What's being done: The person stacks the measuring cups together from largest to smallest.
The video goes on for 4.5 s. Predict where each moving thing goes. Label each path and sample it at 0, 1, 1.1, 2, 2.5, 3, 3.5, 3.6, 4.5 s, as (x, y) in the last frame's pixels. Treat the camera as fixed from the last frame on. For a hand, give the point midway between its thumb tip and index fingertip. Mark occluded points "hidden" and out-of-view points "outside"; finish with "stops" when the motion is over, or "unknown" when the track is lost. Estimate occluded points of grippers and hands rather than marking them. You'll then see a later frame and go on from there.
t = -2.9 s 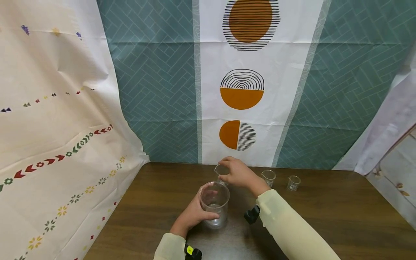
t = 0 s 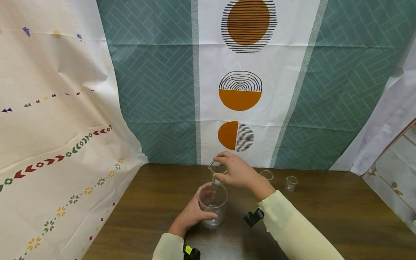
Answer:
medium clear glass measuring cup: (218, 175) (216, 180) (216, 180) (214, 187) (214, 190) (214, 194) (214, 196) (214, 196) (212, 199)
right hand: (212, 168) (209, 172) (208, 173) (207, 180) (206, 185) (207, 188) (207, 191) (207, 191) (206, 195)

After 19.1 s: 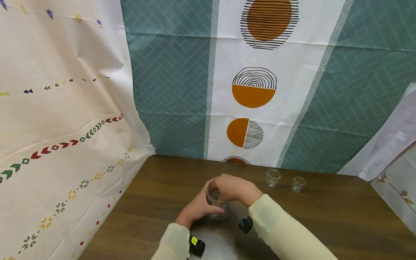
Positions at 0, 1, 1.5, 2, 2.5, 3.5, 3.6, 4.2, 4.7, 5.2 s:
right hand: (212, 201) (217, 195) (218, 195) (219, 193) (221, 192) (233, 184) (234, 183) (239, 181) (241, 181) (243, 180)

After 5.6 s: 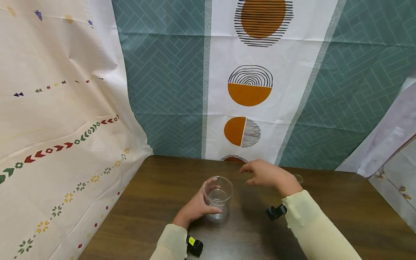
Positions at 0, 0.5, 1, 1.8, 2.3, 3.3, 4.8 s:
right hand: (242, 179) (246, 177) (246, 178) (248, 177) (250, 177) (252, 174) (257, 170)

